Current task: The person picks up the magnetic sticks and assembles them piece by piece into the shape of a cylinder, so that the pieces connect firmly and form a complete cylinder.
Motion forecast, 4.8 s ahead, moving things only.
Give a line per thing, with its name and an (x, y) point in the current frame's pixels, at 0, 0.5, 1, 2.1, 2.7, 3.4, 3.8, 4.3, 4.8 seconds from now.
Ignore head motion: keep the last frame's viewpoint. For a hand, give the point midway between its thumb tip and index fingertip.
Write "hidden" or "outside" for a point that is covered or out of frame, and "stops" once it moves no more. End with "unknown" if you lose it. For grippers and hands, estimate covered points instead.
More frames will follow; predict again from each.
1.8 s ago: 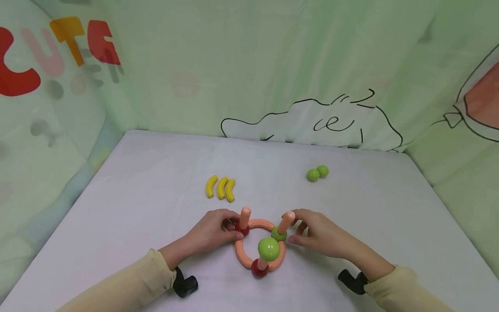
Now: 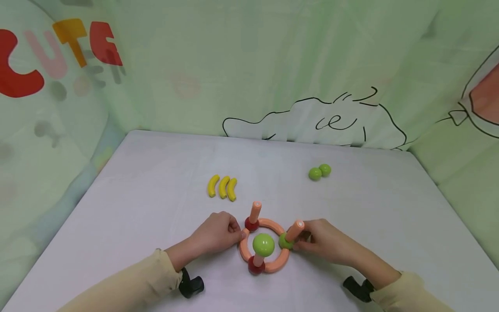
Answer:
left hand: (252, 238) (252, 247) (252, 240) (252, 235) (246, 250) (252, 245) (251, 239) stops
right hand: (301, 244) (302, 250) (301, 258) (291, 236) (290, 236) (297, 242) (297, 249) stops

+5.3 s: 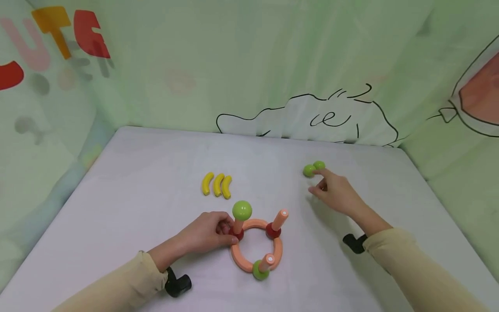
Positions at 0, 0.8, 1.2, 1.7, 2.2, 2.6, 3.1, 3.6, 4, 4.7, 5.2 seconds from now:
green magnetic ball: (310, 171) (302, 182) (300, 184) (300, 186) (311, 193) (287, 229) (276, 253) (275, 256) (275, 257) stops
right hand: (321, 183) (314, 181) (311, 184) (310, 187) (319, 196) (296, 233) (285, 257) (284, 262) (284, 263) (284, 263) (297, 227)

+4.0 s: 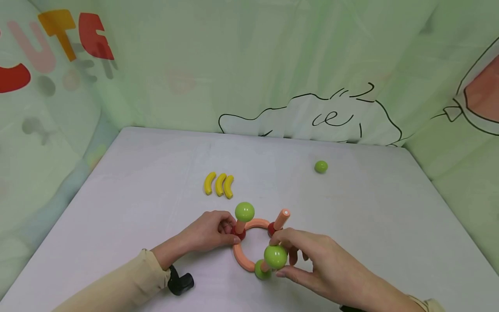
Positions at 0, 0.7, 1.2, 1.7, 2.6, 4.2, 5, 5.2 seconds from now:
green magnetic ball: (275, 256) (273, 259) (273, 258) (274, 259) (274, 259) (294, 243) (296, 233) (297, 230)
right hand: (284, 262) (284, 262) (298, 227) (289, 234) (296, 254) (291, 239) (287, 229) (285, 228)

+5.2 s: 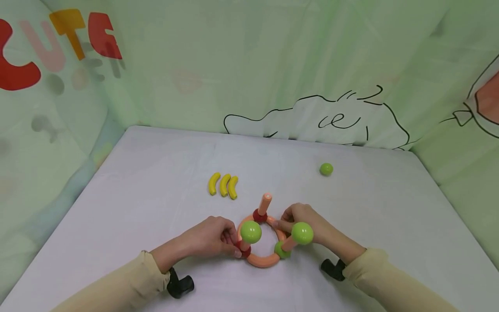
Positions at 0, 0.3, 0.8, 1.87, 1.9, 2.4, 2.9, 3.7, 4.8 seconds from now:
green magnetic ball: (302, 233) (302, 233) (302, 233) (301, 223) (301, 223) (298, 219) (297, 219) (292, 224) (293, 225)
left hand: (249, 250) (247, 246) (256, 220) (248, 235) (247, 236) (246, 240) (256, 255) (262, 263) (258, 261)
right hand: (289, 230) (292, 227) (298, 252) (295, 247) (295, 247) (292, 246) stops

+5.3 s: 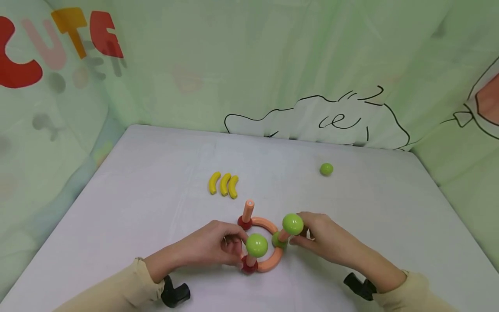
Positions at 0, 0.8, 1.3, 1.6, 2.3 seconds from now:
curved yellow magnetic stick: (233, 187) (231, 187) (245, 191) (265, 194) (299, 191)
left hand: (256, 256) (246, 233) stops
right hand: (299, 237) (256, 192) (260, 191) (280, 196) (313, 194)

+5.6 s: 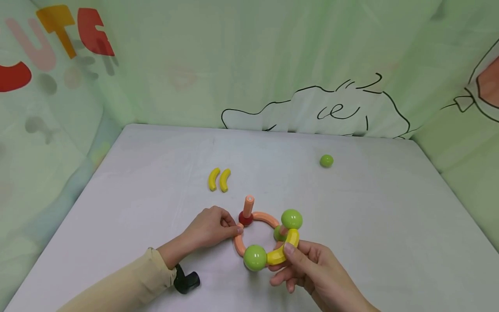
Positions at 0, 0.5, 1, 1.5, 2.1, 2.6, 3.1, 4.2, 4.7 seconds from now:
peach magnetic ring assembly with upright sticks: (260, 238) (259, 239) (260, 238) (259, 238) (260, 238) (261, 237) (262, 239) (269, 239) (272, 240)
green magnetic ball: (292, 219) (292, 219) (292, 219) (292, 219) (291, 218) (294, 224) (295, 227) (284, 242) (280, 245)
curved yellow magnetic stick: (286, 250) (286, 251) (286, 249) (286, 248) (285, 248) (281, 250) (279, 252) (255, 235) (253, 230)
left hand: (249, 232) (249, 232) (249, 232) (249, 232) (250, 230) (251, 224) (250, 259) (255, 232) (258, 229)
right hand: (290, 251) (288, 248) (289, 247) (313, 227) (291, 238) (295, 240) (297, 243) (294, 266) (294, 268)

